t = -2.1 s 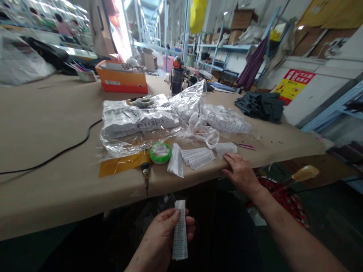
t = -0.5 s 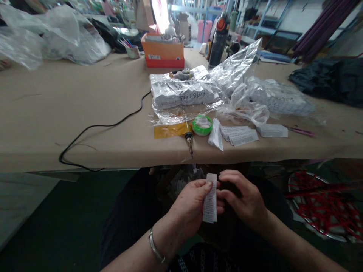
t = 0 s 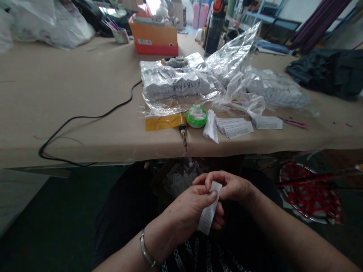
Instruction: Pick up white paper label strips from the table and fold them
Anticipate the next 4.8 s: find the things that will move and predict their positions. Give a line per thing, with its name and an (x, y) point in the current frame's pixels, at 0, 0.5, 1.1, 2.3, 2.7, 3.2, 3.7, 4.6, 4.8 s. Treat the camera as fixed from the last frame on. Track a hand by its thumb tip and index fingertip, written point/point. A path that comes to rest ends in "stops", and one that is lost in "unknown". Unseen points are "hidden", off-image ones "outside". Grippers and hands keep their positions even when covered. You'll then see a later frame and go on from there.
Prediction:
white paper label strips: (210, 208) (203, 207) (197, 203) (184, 157) (184, 155) hidden hidden hidden hidden
left hand: (218, 191)/(222, 206) (213, 189)/(217, 202) (207, 183)/(208, 194) (183, 155)/(186, 160) (182, 152)/(186, 157) (175, 165)/(178, 159) (189, 174)/(191, 176) (216, 163)/(215, 162) (216, 164)/(215, 165)
right hand: (222, 200)/(209, 191) (209, 196)/(203, 180) (203, 181)/(203, 182) (189, 153)/(190, 157) (188, 151)/(189, 155) (200, 123)/(197, 115) (217, 150)/(216, 138) (236, 145)/(234, 134) (244, 144)/(237, 141)

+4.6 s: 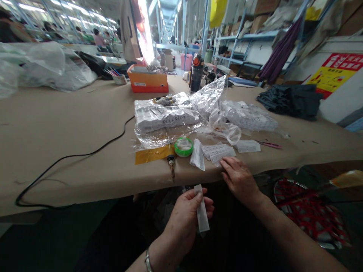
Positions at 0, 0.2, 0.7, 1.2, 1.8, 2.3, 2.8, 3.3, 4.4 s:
white paper label strips: (201, 209) (200, 209) (201, 210) (200, 211) (200, 216) (194, 219) (193, 222) (196, 242) (186, 238)
white paper label strip: hidden (224, 163) (202, 210) hidden hidden hidden hidden hidden hidden
white paper label strip: hidden hidden hidden hidden (251, 156) (195, 219) hidden hidden hidden
left hand: (205, 192)/(205, 192) (205, 194)/(205, 195) (205, 194)/(206, 195) (205, 195)/(206, 195) (204, 198)/(205, 199) (199, 201)/(198, 202) (196, 203)/(198, 205) (204, 219)/(210, 234) (197, 215)/(199, 224)
right hand: (223, 171)/(220, 161) (230, 170)/(223, 168) (207, 218)/(203, 221) (230, 179)/(231, 163) (256, 165)/(251, 163) (199, 223)/(193, 224) (198, 233)/(192, 228) (207, 229)/(192, 216) (193, 220)/(187, 205)

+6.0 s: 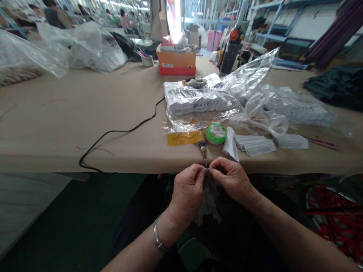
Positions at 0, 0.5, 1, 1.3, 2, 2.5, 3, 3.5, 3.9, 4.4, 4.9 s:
white paper label strips: (206, 174) (208, 182) hidden hidden hidden hidden hidden hidden hidden hidden hidden
white paper label strips: hidden hidden (238, 154) (238, 183) (237, 196) (242, 198) (234, 200) (235, 204) (227, 202) (226, 204) (235, 226)
white paper label strip: hidden hidden hidden hidden (266, 155) (243, 198) hidden hidden hidden hidden hidden
white paper label strip: hidden hidden hidden hidden hidden hidden hidden (243, 195) (227, 199) hidden hidden
left hand: (205, 172)/(207, 177) (205, 177)/(208, 182) (213, 188)/(214, 189) (239, 177)/(244, 181) (243, 183)/(244, 184) (246, 185)/(248, 187) (241, 186)/(241, 188) (241, 187)/(244, 190) (236, 186)/(234, 188) (233, 187)/(236, 191) (247, 210)/(251, 227)
right hand: (211, 171)/(211, 174) (218, 179)/(216, 176) (246, 164)/(240, 161) (249, 196)/(242, 196) (269, 168)/(261, 164) (249, 210)/(241, 206) (282, 161)/(282, 151) (258, 208)/(253, 209) (238, 217)/(230, 217) (237, 222)/(230, 209) (251, 222)/(233, 206)

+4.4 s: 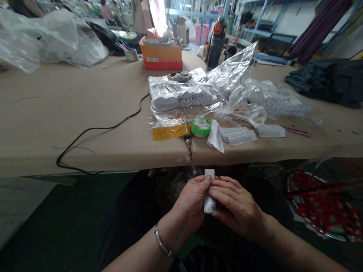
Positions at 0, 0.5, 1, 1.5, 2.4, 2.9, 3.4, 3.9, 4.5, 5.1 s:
white paper label strips: (209, 192) (216, 210) (207, 204) (205, 206) (193, 172) (190, 165) (191, 164) hidden hidden hidden
left hand: (215, 176)/(218, 180) (227, 194)/(230, 210) (216, 188)/(219, 197) (215, 189)/(217, 196) (196, 174)/(200, 175) (189, 164)/(192, 167) (188, 161)/(190, 166) (183, 172)/(185, 167) (198, 179)/(201, 183) (225, 165)/(226, 168)
right hand: (218, 207)/(211, 196) (230, 205)/(215, 193) (214, 194)/(209, 176) (211, 193)/(205, 177) (195, 170)/(197, 172) (194, 163)/(195, 166) (193, 160)/(194, 163) (204, 139)/(201, 133) (221, 158)/(221, 147) (231, 184)/(225, 177)

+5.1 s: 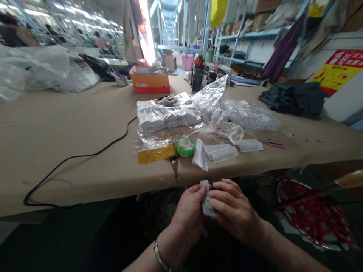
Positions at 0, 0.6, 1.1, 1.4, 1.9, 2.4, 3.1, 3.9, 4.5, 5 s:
white paper label strips: (206, 198) (206, 210) (204, 210) (205, 211) (202, 214) (202, 216) (197, 216) (204, 243) (199, 244) (191, 238)
white paper label strip: hidden (227, 162) (205, 210) hidden hidden hidden hidden hidden hidden hidden
white paper label strip: hidden hidden hidden hidden hidden (255, 156) (197, 216) hidden hidden hidden
left hand: (210, 185)/(212, 188) (210, 194)/(211, 194) (208, 194)/(208, 197) (209, 195)/(210, 196) (205, 197)/(204, 197) (205, 199)/(204, 199) (202, 199)/(199, 202) (210, 218)/(218, 225) (209, 224)/(212, 240) (202, 221)/(204, 228)
right hand: (216, 206)/(210, 198) (232, 169)/(227, 167) (211, 219)/(206, 222) (220, 208)/(213, 198) (246, 166)/(250, 151) (259, 164)/(253, 161) (203, 223)/(197, 224) (213, 236)/(199, 218) (208, 234)/(195, 215) (197, 221)/(191, 209)

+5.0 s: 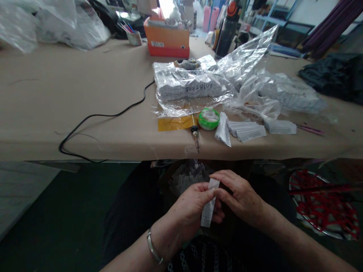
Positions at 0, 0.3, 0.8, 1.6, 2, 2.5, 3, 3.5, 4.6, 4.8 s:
white paper label strips: (209, 203) (205, 201) (200, 180) (197, 159) (197, 157) hidden hidden hidden hidden hidden
white paper label strips: hidden hidden hidden hidden hidden hidden (231, 151) (224, 178) (222, 182) (223, 185)
left hand: (223, 190)/(223, 197) (216, 186)/(217, 192) (206, 175)/(209, 185) (195, 158)/(198, 161) (195, 154)/(197, 158) (193, 166)/(195, 158) (223, 162)/(226, 166) (228, 165)/(229, 167) (228, 168)/(227, 171) (228, 171)/(226, 173)
right hand: (215, 190)/(209, 179) (214, 184)/(209, 172) (203, 171)/(205, 174) (201, 156)/(201, 159) (201, 153)/(201, 156) (226, 154)/(225, 144) (238, 164)/(232, 162) (248, 149)/(245, 139) (264, 152)/(273, 136) (270, 145)/(277, 131)

